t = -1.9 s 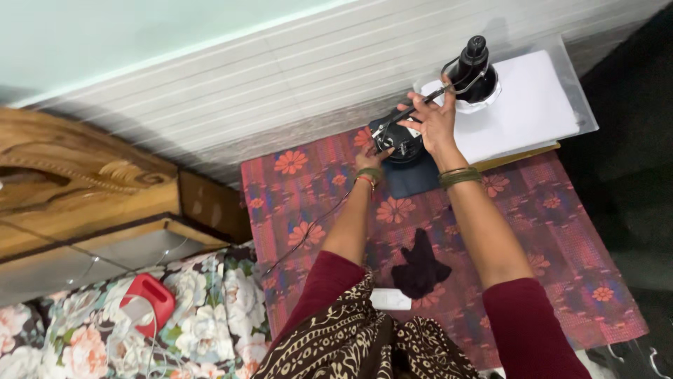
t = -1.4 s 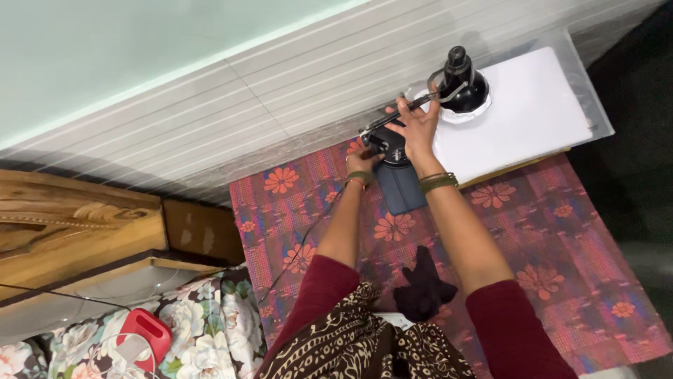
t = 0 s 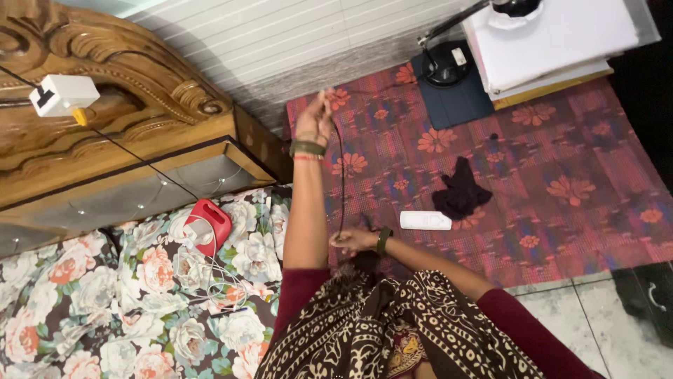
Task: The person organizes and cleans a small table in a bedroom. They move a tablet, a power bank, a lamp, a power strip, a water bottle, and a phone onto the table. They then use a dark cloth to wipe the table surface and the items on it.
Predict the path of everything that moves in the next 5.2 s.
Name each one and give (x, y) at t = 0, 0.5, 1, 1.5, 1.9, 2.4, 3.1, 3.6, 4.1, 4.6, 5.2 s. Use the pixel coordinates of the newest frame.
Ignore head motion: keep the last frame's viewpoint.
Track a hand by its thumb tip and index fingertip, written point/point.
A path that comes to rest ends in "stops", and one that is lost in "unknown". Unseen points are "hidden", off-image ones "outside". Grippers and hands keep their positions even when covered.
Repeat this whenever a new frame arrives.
black lamp cord with red plug: (341, 147) (398, 128) (409, 133) (502, 53) (427, 16) (412, 112) stops
dark cloth: (461, 194) (461, 194) (461, 194) (461, 194) (461, 194) (461, 194) (456, 196) (340, 248) (334, 250) (339, 246) (365, 208)
red extension reel: (207, 226) (207, 226) (207, 226) (207, 226) (207, 226) (207, 226) (207, 226) (207, 226) (207, 226) (195, 236) (194, 230)
left hand: (321, 94)/(327, 92) (361, 126)/(364, 133) (426, 172)/(427, 170) (425, 172)/(409, 145) (420, 183)/(406, 154) (413, 184)/(404, 154) (360, 243)/(353, 234) (307, 310)/(309, 306) (271, 315)/(276, 313) (209, 239)/(228, 231) (216, 234)/(219, 231)
right hand: (331, 244)/(327, 245) (464, 110)/(455, 111) (415, 139)/(415, 143) (512, 6)/(512, 8) outside (451, 53)/(451, 36) (436, 200)/(441, 193) (325, 240)/(315, 246) (313, 240)/(303, 248) (317, 232)/(307, 236) (338, 198)/(344, 198)

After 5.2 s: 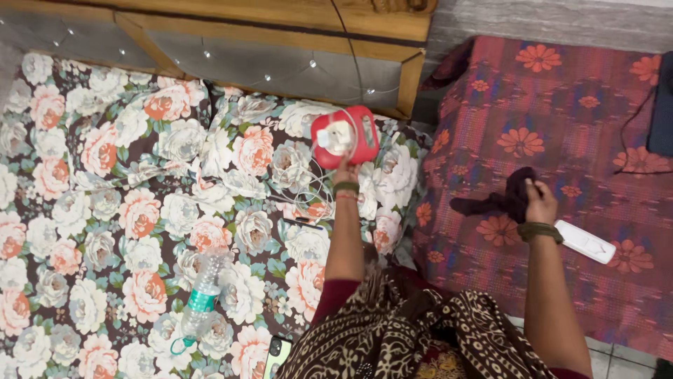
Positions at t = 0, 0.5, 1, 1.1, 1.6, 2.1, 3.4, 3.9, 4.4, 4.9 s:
red extension reel: (345, 137) (423, 108) (496, 93) (500, 101) (512, 71) (558, 63) (615, 60) (614, 57) (616, 58) (597, 79)
white socket box with yellow plug: outside outside outside outside outside hidden (558, 33) (577, 26) (560, 28) (550, 33)
left hand: (345, 148)/(345, 144) (415, 132)/(413, 127) (399, 117)/(426, 116) (346, 21)/(338, 12) outside outside (548, 45)/(540, 54) (574, 41)/(542, 40) (554, 46)/(536, 43) (542, 55)/(523, 34)
right hand: (524, 179)/(523, 180) (461, 108)/(450, 107) (544, 76)/(531, 80) (548, 82)/(535, 86) (574, 60)/(559, 63) (641, 43)/(621, 50) outside/(664, 53) (666, 45)/outside (618, 69)/(652, 74) (557, 88)/(582, 76)

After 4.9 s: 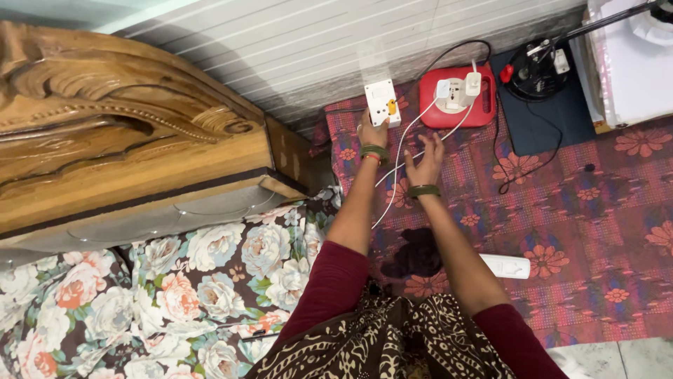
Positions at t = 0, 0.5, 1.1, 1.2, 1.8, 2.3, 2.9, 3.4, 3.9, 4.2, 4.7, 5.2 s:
white socket box with yellow plug: (382, 103) (357, 118) (338, 135) (337, 140) hidden hidden hidden (328, 140) stops
white charging cables: (397, 168) (397, 168) (397, 168) (397, 168) (397, 168) (397, 168) (358, 245) (366, 241) (365, 262) (426, 206) (425, 83) (416, 108)
left hand: (388, 118)/(364, 105) (346, 140)/(333, 125) (315, 200)/(306, 192) (313, 209)/(303, 202) (305, 279)/(303, 271) (304, 331)/(302, 322) (331, 352)/(331, 343) (324, 325)/(311, 311) (331, 269)/(328, 274) (352, 219)/(355, 232) (403, 112)/(378, 89) (411, 141)/(383, 132)
right hand: (407, 153)/(422, 137) (364, 155)/(369, 130) (342, 165)/(334, 142) (343, 171)/(335, 145) (336, 280)/(327, 263) (348, 322)/(339, 306) (351, 303)/(342, 288) (328, 280)/(327, 271) (376, 273)/(373, 259) (474, 195)/(471, 182) (471, 60)/(470, 25) (442, 151)/(450, 125)

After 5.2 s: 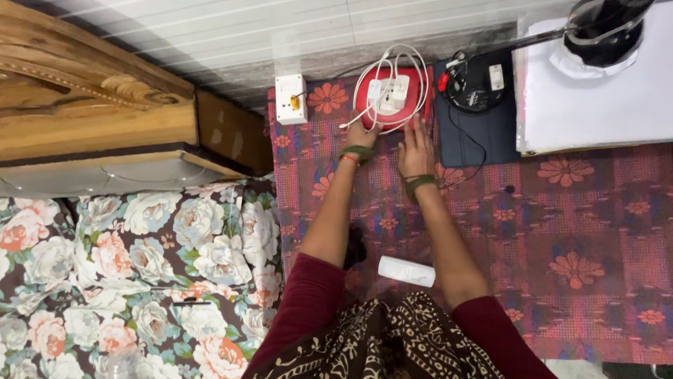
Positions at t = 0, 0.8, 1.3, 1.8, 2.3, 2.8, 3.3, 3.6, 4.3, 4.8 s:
dark cloth: (354, 247) (354, 247) (338, 272) (278, 349) outside stops
white charging cables: (389, 93) (405, 132) stops
phone in green case: outside outside outside outside outside outside outside outside (261, 370) (319, 317)
black pen: (191, 303) (191, 303) (191, 303) (191, 303) (222, 326) (253, 361) (257, 372) outside (277, 367) (343, 335)
clear water bottle with teal cap: outside outside outside outside outside outside outside outside outside (106, 378)
left hand: (382, 125)/(359, 111) (362, 200)/(357, 180) (282, 289)/(286, 285) outside/(271, 376) outside outside outside (264, 368)/(265, 359) outside (153, 339)/(132, 335)
right hand: (405, 140)/(414, 115) (389, 191)/(393, 171) (340, 277)/(339, 254) (281, 339)/(280, 328) (244, 315)/(233, 303) (276, 345)/(275, 338) (278, 358)/(285, 357) outside/(273, 371) (296, 346)/(301, 340) (347, 303)/(354, 303)

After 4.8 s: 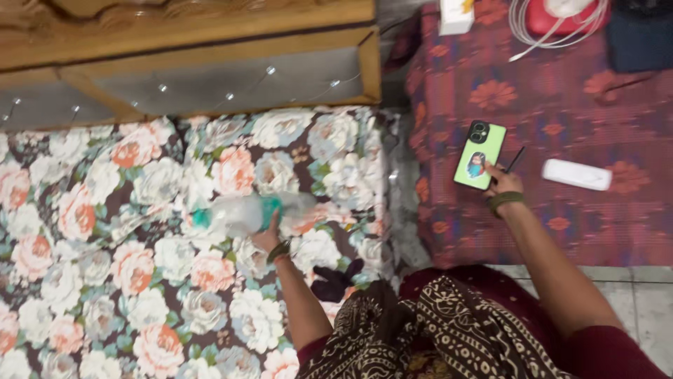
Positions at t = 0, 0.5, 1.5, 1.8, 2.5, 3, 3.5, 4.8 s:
black lamp cord with red plug: (626, 84) (626, 84) (626, 84) (622, 36) (585, 40) (584, 49) stops
phone in green case: (480, 155) (623, 113) outside outside (663, 19) (594, 28) stops
black pen: (513, 161) (654, 125) outside outside (659, 53) (648, 80) outside (663, 267)
clear water bottle with teal cap: (256, 214) (490, 12) outside stops
left hand: (278, 208)/(249, 210) (487, 43)/(453, 16) (540, 21)/(508, 17) (629, 85)/(634, 69) (574, 77)/(566, 63) (590, 90)/(590, 80) outside/(665, 151) (648, 251)/(667, 242)
right hand: (489, 163)/(493, 166) (592, 134)/(595, 141) outside/(667, 64) (662, 63)/(658, 69) (622, 52)/(616, 55) (624, 80)/(616, 79) (666, 160)/(664, 150) (632, 255)/(621, 254)

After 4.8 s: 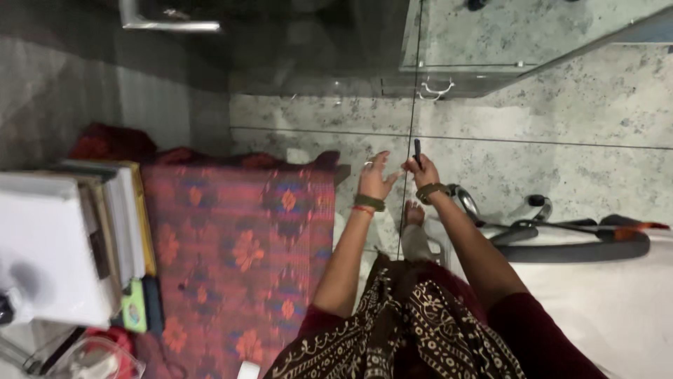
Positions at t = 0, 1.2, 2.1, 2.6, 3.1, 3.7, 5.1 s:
black pen: (417, 153) hidden (382, 135) hidden hidden hidden hidden
white remote control: (249, 371) (249, 371) (249, 371) (249, 371) (249, 371) outside outside
grey metal drawer: (463, 76) (463, 76) (423, 125) (439, 91) (440, 98) hidden hidden
left hand: (397, 174)/(387, 152) (376, 178)/(368, 161) (375, 174)/(370, 159) (387, 175)/(377, 150) (392, 215)/(385, 198) (334, 376)/(334, 374) outside
right hand: (408, 155)/(407, 159) (410, 167)/(411, 169) (456, 149)/(433, 155) (488, 103)/(452, 89) (436, 150)/(426, 149) (306, 336)/(285, 324) outside

